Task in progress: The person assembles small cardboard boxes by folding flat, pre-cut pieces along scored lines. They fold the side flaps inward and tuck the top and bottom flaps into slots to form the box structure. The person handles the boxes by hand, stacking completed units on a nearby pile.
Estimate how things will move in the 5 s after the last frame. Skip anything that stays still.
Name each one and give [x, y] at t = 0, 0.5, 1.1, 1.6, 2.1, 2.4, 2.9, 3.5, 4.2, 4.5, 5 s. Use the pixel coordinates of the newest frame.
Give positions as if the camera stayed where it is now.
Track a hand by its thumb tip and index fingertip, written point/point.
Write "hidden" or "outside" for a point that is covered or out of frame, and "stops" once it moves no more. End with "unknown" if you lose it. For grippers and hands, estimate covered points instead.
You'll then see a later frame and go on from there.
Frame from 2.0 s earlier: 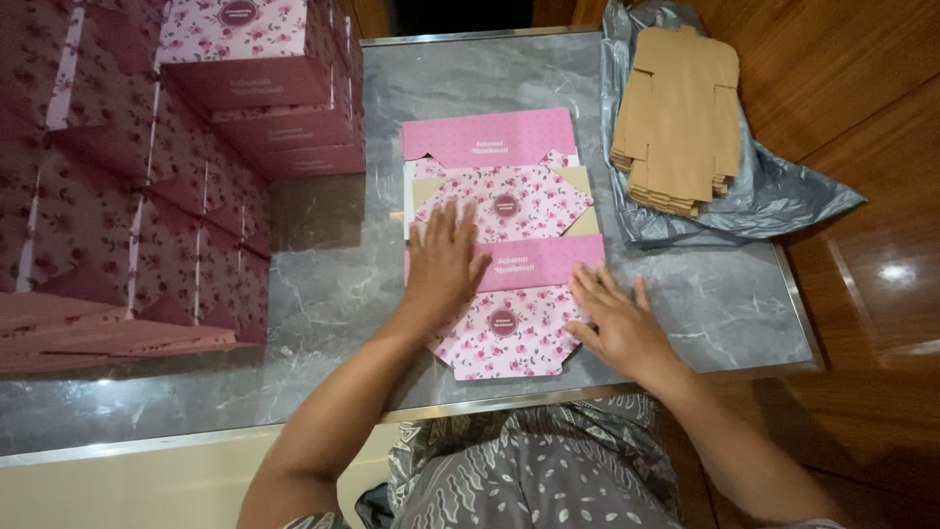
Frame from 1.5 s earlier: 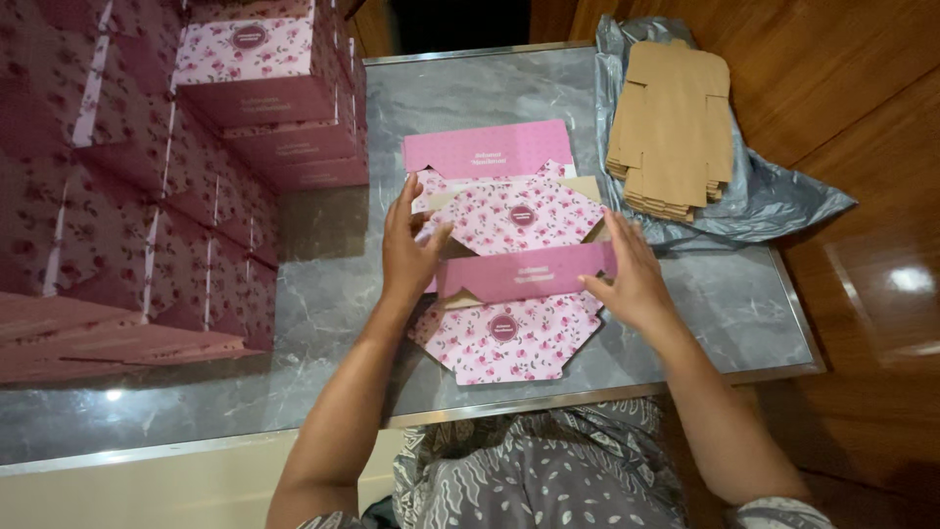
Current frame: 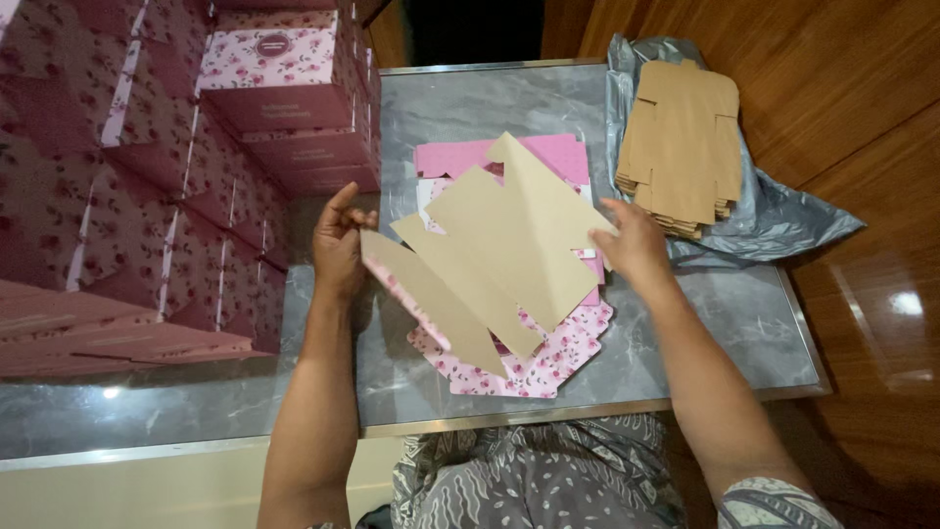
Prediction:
pink floral cardboard box blank: [492, 257] [535, 201] [516, 247] [504, 257] [505, 262] [502, 255] [506, 241] [505, 233] [507, 231] [509, 234] [508, 243]
left hand: [370, 226]/[354, 189] [382, 217]/[380, 189] [492, 359]/[516, 319] [460, 377]/[477, 345] [456, 390]/[476, 355] [469, 402]/[471, 352] [519, 315]/[517, 269] [519, 299]/[516, 258] [499, 287]/[502, 252] [478, 297]/[469, 261] [481, 347]/[487, 333]
right hand: [589, 236]/[602, 203] [629, 267]/[627, 257] [563, 368]/[562, 349] [584, 371]/[565, 331] [571, 355]/[546, 328] [564, 352]/[546, 334] [537, 309]/[541, 282] [534, 290]/[532, 259] [524, 369]/[530, 309] [569, 359]/[579, 308] [563, 354]/[569, 307]

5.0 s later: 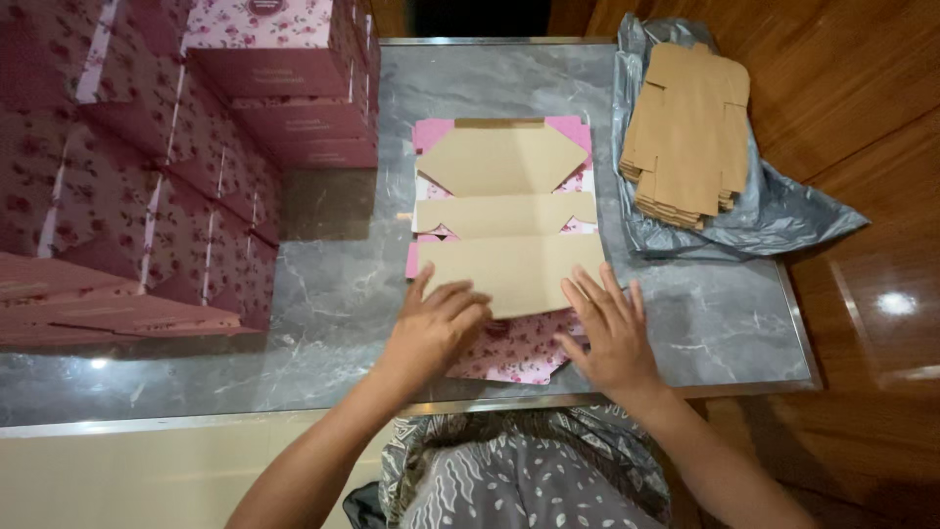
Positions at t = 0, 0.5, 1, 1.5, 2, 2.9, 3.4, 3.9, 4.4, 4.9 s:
pink floral cardboard box blank: [507, 223] [500, 250] [497, 238] [496, 242] [499, 244] [496, 242] [496, 244] [491, 244] stops
left hand: [476, 329]/[482, 315] [452, 335]/[451, 303] [458, 337]/[410, 288] [554, 380]/[552, 324] [565, 386]/[564, 327] [543, 361]/[536, 351] [510, 376]/[507, 351] [429, 373]/[377, 344] [455, 359]/[443, 314] [492, 371]/[485, 327]
right hand: [558, 338]/[566, 290] [585, 333]/[575, 324] [610, 313]/[627, 259] [609, 330]/[652, 287] [597, 334]/[617, 296] [543, 364]/[561, 300] [532, 362]/[549, 298] [499, 385]/[490, 334] [490, 398]/[477, 338] [499, 397]/[498, 332]

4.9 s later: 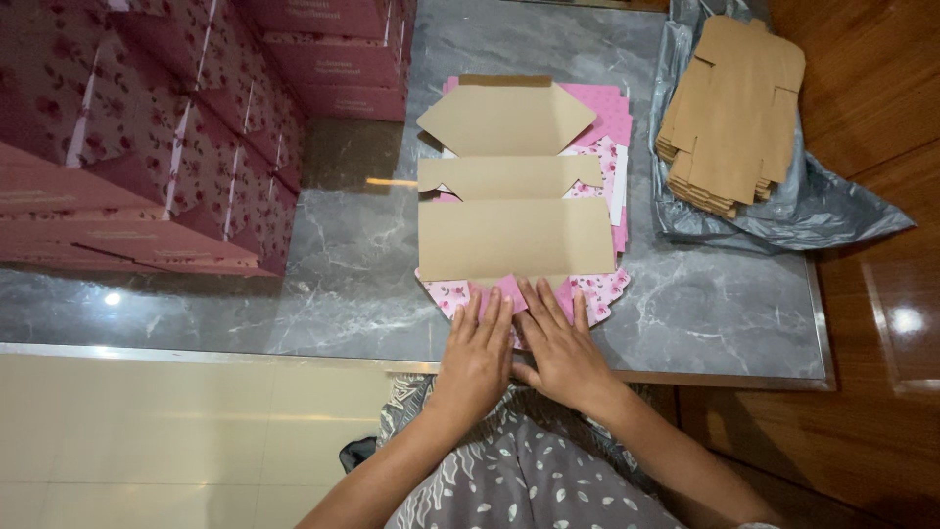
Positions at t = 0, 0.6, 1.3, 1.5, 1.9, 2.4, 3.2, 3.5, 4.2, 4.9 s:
pink floral cardboard box blank: [514, 212] [521, 213] [526, 214] [525, 214] [525, 215] [527, 216] [520, 212] [519, 215] [520, 215] [549, 213]
left hand: [508, 343]/[506, 298] [456, 324]/[458, 311] [461, 309]/[453, 296] [466, 323]/[467, 284] [474, 328]/[470, 285] [450, 321]/[444, 302] [480, 343]/[463, 300] [490, 342]/[470, 286] [491, 266]/[495, 222] [571, 293]/[591, 243]
right hand: [512, 370]/[517, 305] [493, 363]/[482, 311] [489, 361]/[481, 307] [488, 360]/[482, 298] [494, 366]/[498, 319] [492, 362]/[474, 322] [499, 364]/[487, 325] [506, 357]/[501, 319] [615, 276]/[649, 234] [665, 248]/[647, 222]

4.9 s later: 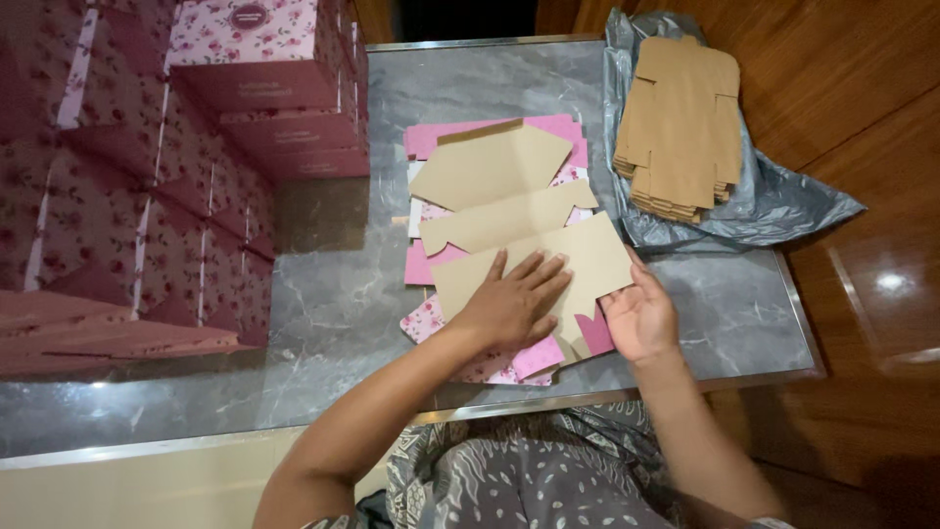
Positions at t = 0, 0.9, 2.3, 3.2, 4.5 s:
pink floral cardboard box blank: [521, 247] [509, 247] [481, 247] [489, 243] [527, 280]
left hand: [554, 324]/[566, 271] [507, 272]/[527, 253] [427, 302]/[390, 266] [541, 280]/[498, 232] [567, 314]/[550, 266]
right hand: [638, 267]/[617, 243] [542, 318]/[551, 271] [486, 326]/[467, 286] [501, 335]/[483, 265] [626, 231]/[634, 199]

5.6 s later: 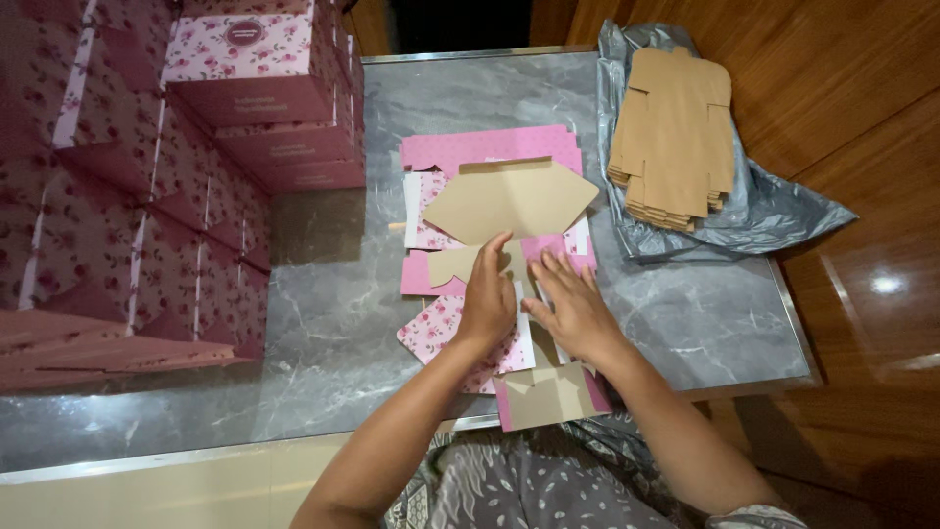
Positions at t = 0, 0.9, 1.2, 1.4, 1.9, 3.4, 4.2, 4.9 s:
pink floral cardboard box blank: [526, 291] [520, 293] [520, 292] [519, 294] [520, 293] [542, 322] stops
left hand: [500, 277]/[506, 233] [406, 293]/[376, 277] [426, 282]/[415, 259] [443, 287]/[430, 258] [549, 296]/[502, 246] [558, 272]/[551, 223] [545, 271]/[519, 205] [511, 243]/[502, 216]
right hand: [527, 300]/[537, 256] [504, 313]/[496, 273] [501, 314]/[492, 275] [500, 317]/[488, 281] [516, 321]/[499, 281] [594, 241]/[627, 200] [525, 264]/[543, 216] [521, 237]/[534, 198]

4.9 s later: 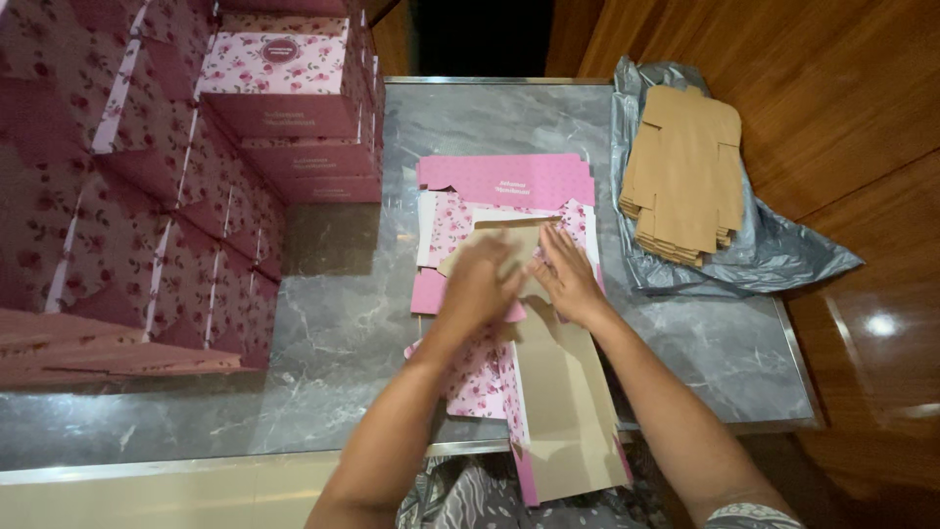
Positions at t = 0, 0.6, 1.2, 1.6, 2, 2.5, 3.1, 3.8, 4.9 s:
pink floral cardboard box blank: [546, 353] [541, 354] [541, 353] [544, 354] [543, 353] [552, 352] [543, 360] [493, 342] [496, 337]
left hand: [523, 271]/[515, 243] [446, 238]/[445, 242] [440, 230]/[428, 211] [502, 245]/[477, 201] [555, 260]/[526, 209] [522, 246]/[493, 203] [493, 365]/[506, 328] [459, 387]/[441, 383] [544, 355]/[550, 344]
right hand: [532, 265]/[546, 226] [508, 285]/[507, 245] [503, 293]/[489, 262] [505, 294]/[494, 268] [527, 283]/[521, 230] [580, 238]/[593, 203] [643, 423]/[645, 406] [616, 445]/[626, 408] [598, 383]/[602, 373]

